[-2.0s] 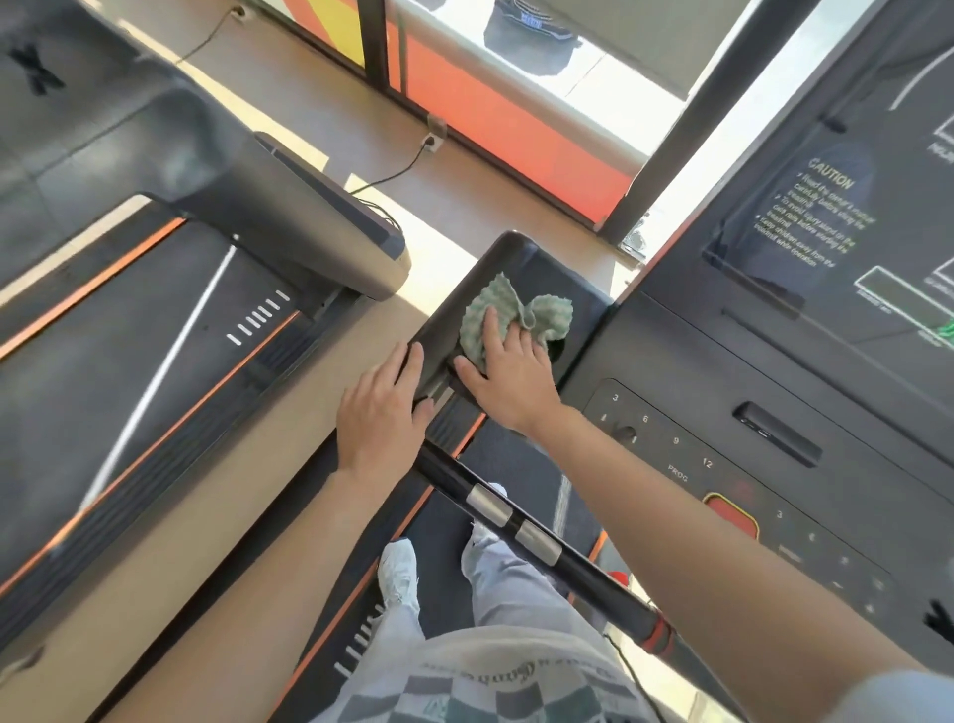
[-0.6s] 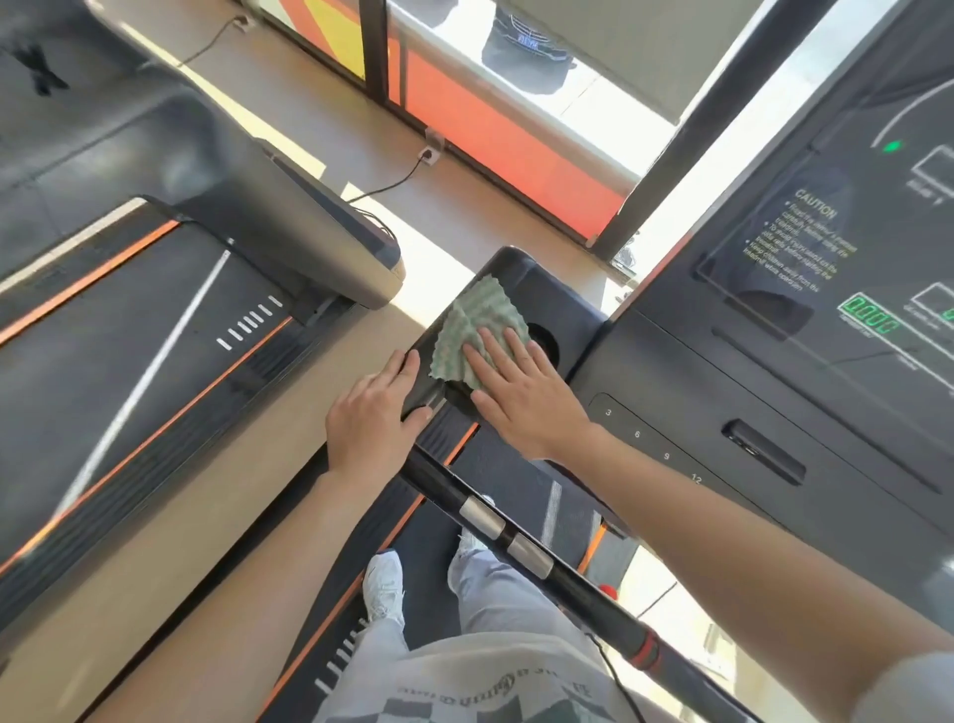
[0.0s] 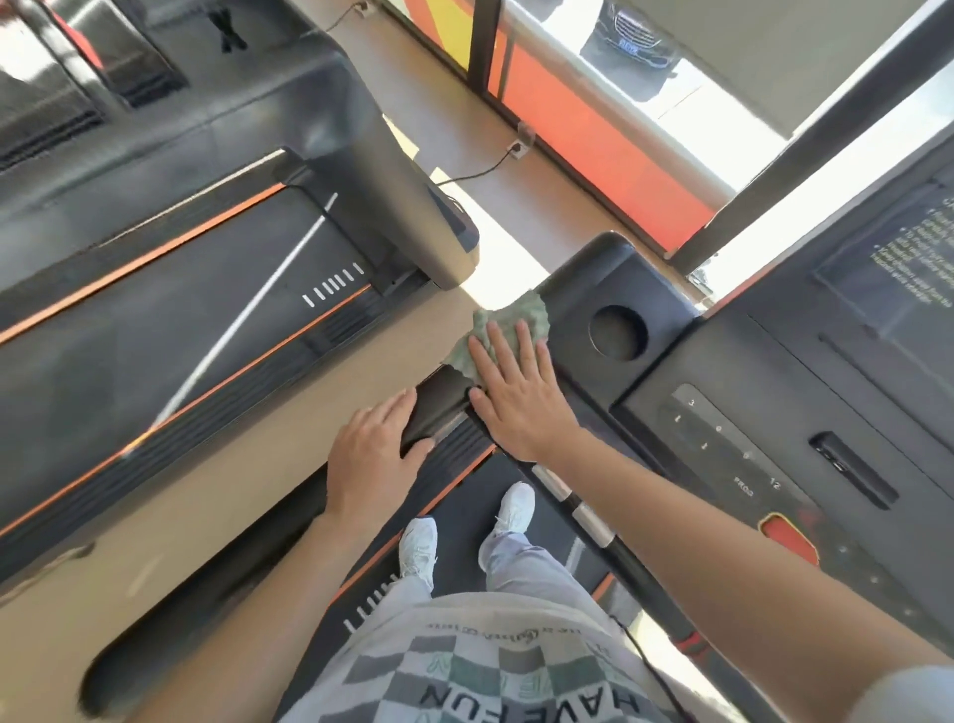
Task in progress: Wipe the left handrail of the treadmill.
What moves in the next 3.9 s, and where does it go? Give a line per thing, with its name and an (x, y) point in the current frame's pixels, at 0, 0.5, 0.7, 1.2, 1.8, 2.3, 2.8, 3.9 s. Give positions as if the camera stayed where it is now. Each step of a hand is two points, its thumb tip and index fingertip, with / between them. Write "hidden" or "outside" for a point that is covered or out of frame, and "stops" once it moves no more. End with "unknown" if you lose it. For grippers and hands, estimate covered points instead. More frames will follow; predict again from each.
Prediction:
green cleaning cloth: (501, 334) (487, 359) (516, 343) (503, 353) (468, 381) (357, 479) (342, 491) (110, 700)
left hand: (429, 441)/(409, 391) (446, 404)/(445, 375) (507, 370)/(499, 325) (497, 380)/(478, 321) (430, 439)/(411, 390) (315, 546)/(283, 498) (340, 527)/(294, 481) outside/(92, 676)
right hand: (475, 386)/(478, 338) (504, 373)/(498, 329) (527, 362)/(515, 316) (513, 371)/(489, 325) (477, 402)/(441, 368) (364, 519)/(327, 459) (370, 506)/(340, 448) outside/(106, 642)

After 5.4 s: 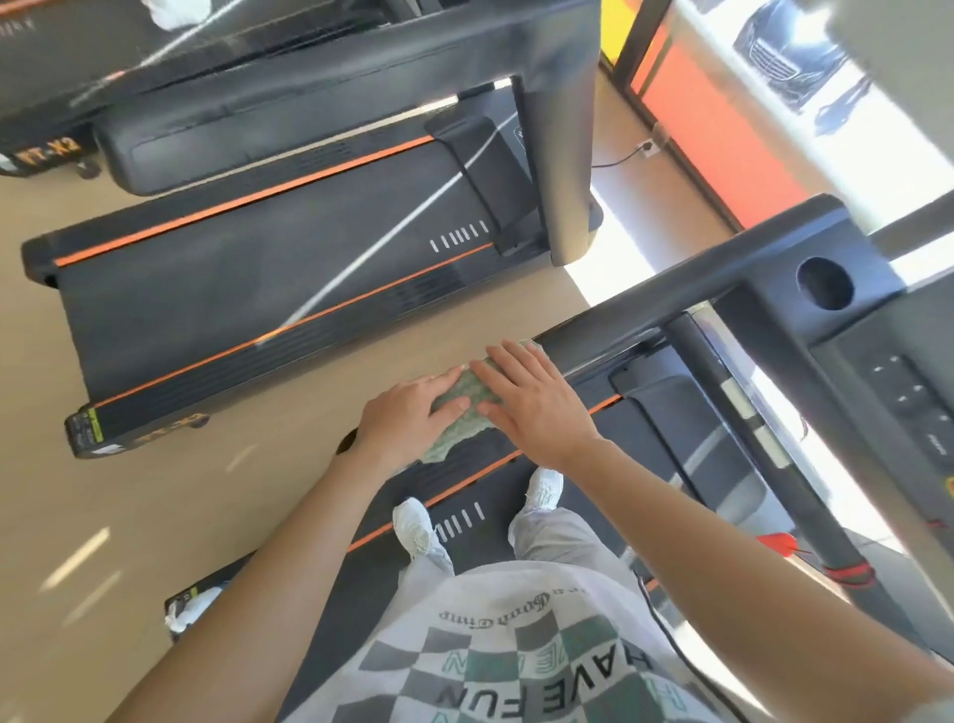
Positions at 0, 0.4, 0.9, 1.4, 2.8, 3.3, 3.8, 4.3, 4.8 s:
green cleaning cloth: (468, 405) (594, 342) (654, 313) (627, 333) (631, 353) (630, 356) (512, 419) (493, 433) (355, 503)
left hand: (465, 391)/(464, 357) (571, 362)/(581, 316) (653, 317)/(680, 295) (603, 351)/(637, 320) (578, 361)/(586, 324) (569, 358)/(580, 327) (446, 404)/(448, 376) (408, 423)/(421, 388) (363, 429)/(394, 408)
right hand: (481, 401)/(480, 364) (579, 394)/(596, 348) (649, 329)/(661, 321) (617, 353)/(631, 342) (628, 354)/(629, 353) (624, 346)/(616, 357) (500, 410)/(501, 424) (474, 429)/(487, 430) (361, 503)/(364, 503)

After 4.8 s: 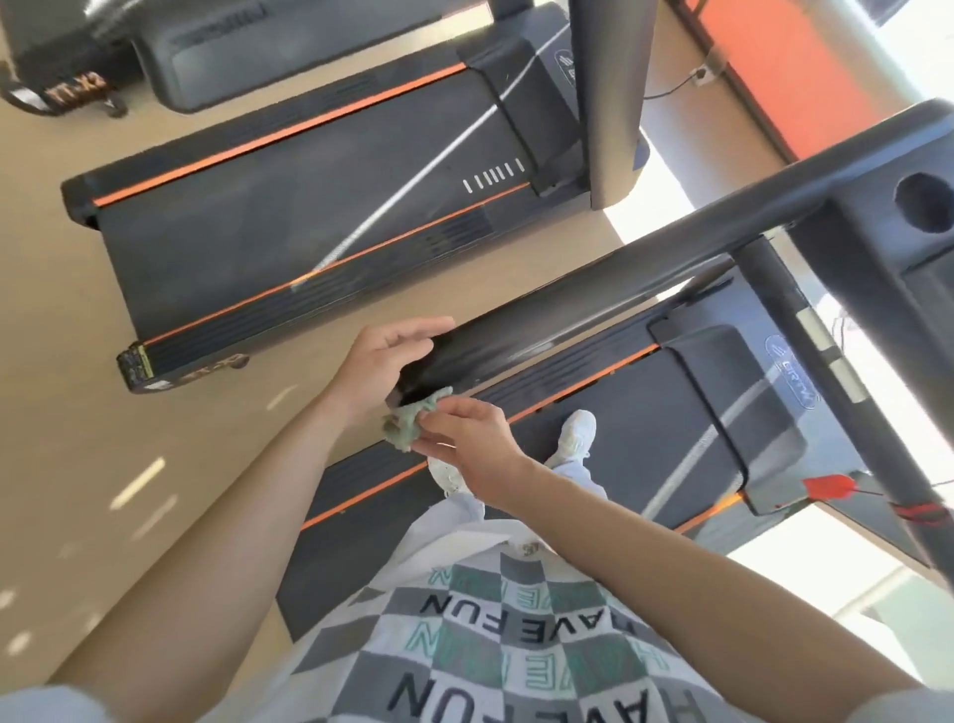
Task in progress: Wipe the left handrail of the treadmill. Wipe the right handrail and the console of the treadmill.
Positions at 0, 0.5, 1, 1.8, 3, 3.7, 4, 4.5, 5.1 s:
green cleaning cloth: (416, 420) (419, 388) (363, 297) (423, 340) (600, 254) (734, 188) (786, 165) (787, 160) (748, 196)
left hand: (423, 349)/(453, 329) (409, 367)/(414, 355) (318, 310)/(312, 298) (416, 341)/(422, 342) (587, 269)/(589, 267) (724, 200)/(724, 205) (775, 174)/(775, 181) (778, 169)/(781, 170) (730, 230)/(738, 198)
right hand: (421, 421)/(424, 420) (435, 381)/(430, 364) (427, 272)/(417, 266) (437, 331)/(435, 335) (628, 239)/(615, 247) (758, 166)/(756, 182) (810, 140)/(802, 154) (816, 139)/(827, 161) (779, 207)/(777, 206)

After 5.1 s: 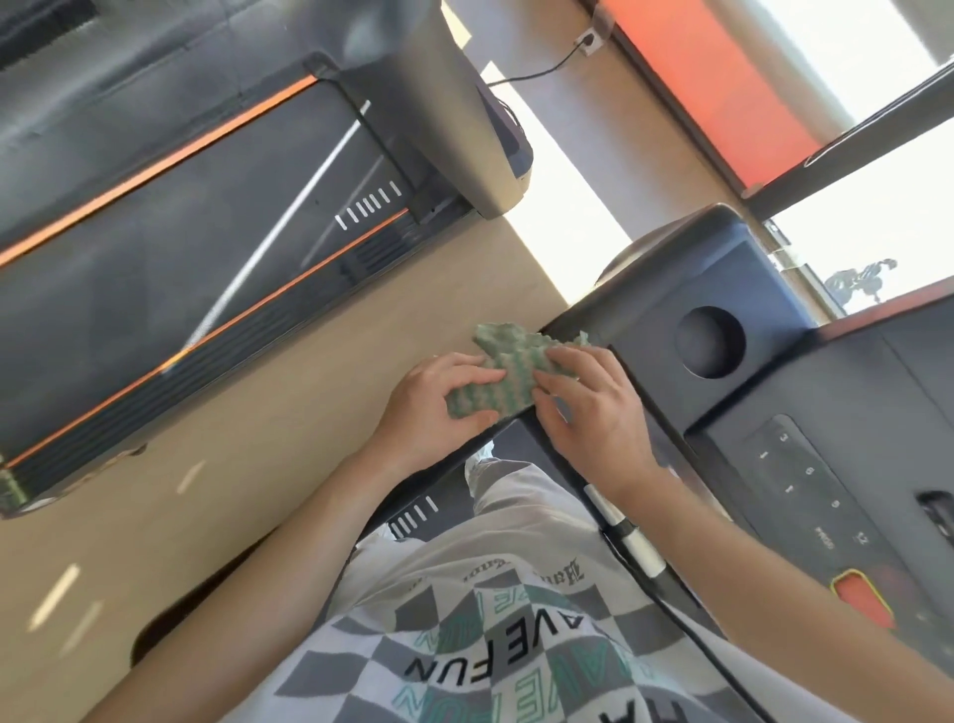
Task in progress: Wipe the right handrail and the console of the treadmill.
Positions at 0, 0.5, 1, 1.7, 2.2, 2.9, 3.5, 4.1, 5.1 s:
green cleaning cloth: (511, 371) (562, 332) (444, 430) (389, 468) (228, 597) (213, 595) (431, 453) (432, 456) (556, 426)
left hand: (495, 415)/(501, 375) (546, 352)/(554, 314) (429, 460)/(439, 411) (368, 500)/(380, 451) (205, 631)/(209, 588) (181, 626)/(189, 576) (402, 492)/(412, 432) (411, 491)/(409, 443) (443, 471)/(435, 420)
right hand: (544, 384)/(545, 379) (589, 352)/(583, 336) (469, 453)/(468, 443) (432, 475)/(423, 461) (273, 603)/(270, 608) (248, 585)/(241, 579) (465, 475)/(469, 465) (449, 469)/(452, 468) (559, 462)/(562, 419)

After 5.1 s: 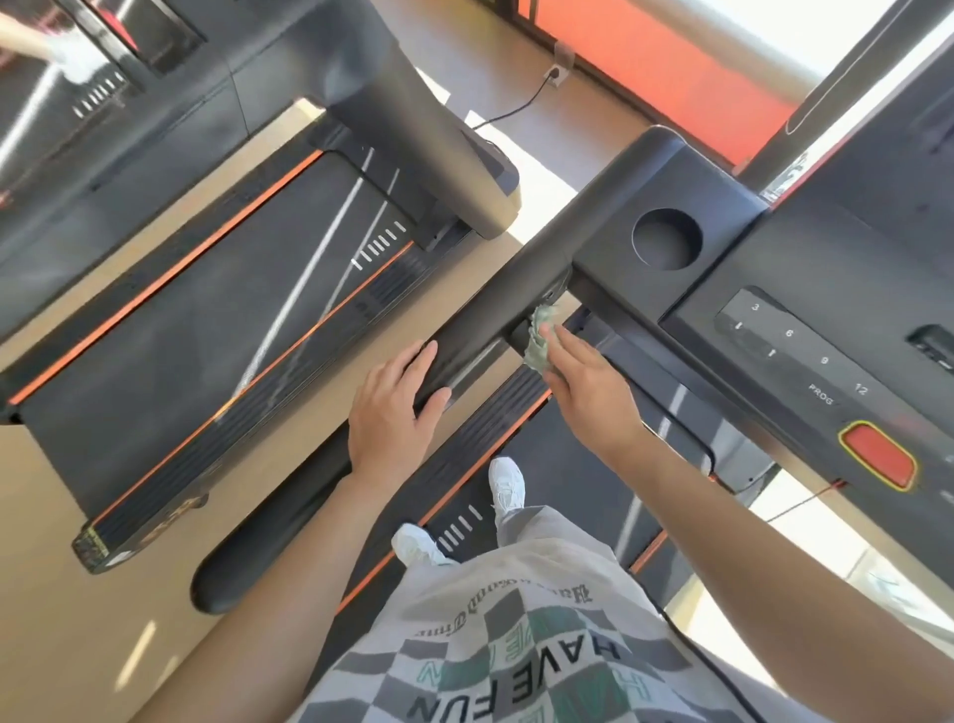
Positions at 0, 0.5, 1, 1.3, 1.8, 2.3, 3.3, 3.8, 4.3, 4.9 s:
green cleaning cloth: (540, 337) (527, 353) (397, 400) (484, 351) (367, 488) (282, 544) (287, 508) (201, 593) (328, 459) (438, 342)
left hand: (441, 388)/(427, 344) (427, 390)/(425, 345) (374, 446)/(358, 412) (367, 451)/(356, 411) (220, 582)/(212, 555) (221, 604)/(202, 571) (218, 606)/(196, 591) (193, 631)/(168, 619) (254, 566)/(240, 537) (413, 415)/(382, 380)
right hand: (549, 371)/(544, 330) (562, 364)/(544, 348) (436, 434)/(401, 407) (505, 388)/(487, 357) (375, 503)/(359, 493) (306, 558)/(279, 540) (328, 511)/(293, 508) (251, 586)/(211, 593) (364, 456)/(330, 450) (476, 357)/(452, 344)

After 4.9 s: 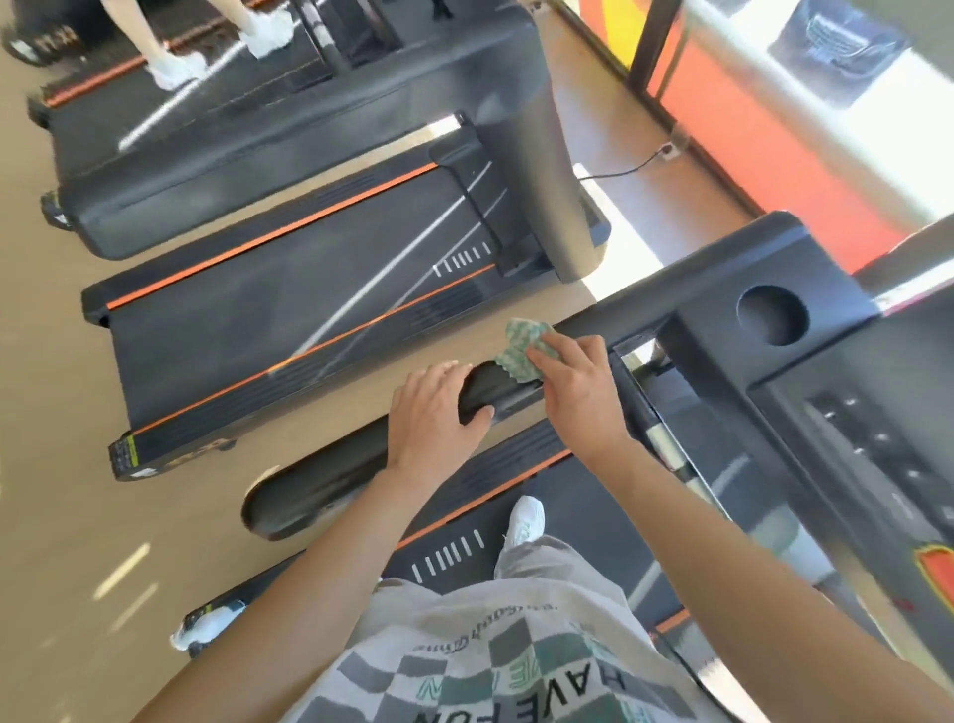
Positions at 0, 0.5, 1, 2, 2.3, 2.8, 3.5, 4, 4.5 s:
green cleaning cloth: (526, 349) (615, 299) (734, 309) (765, 305) (772, 300) (767, 301) (774, 315) (769, 321) (839, 257)
left hand: (488, 407)/(467, 368) (537, 382)/(519, 350) (633, 336)/(632, 290) stops
right hand: (557, 373)/(539, 354) (633, 338)/(621, 310) (717, 358)/(728, 324) (720, 318)/(731, 325) (711, 307)/(741, 305) (698, 356)/(713, 306) (745, 339)/(753, 329) (774, 343)/(780, 346) (762, 279)/(802, 252)

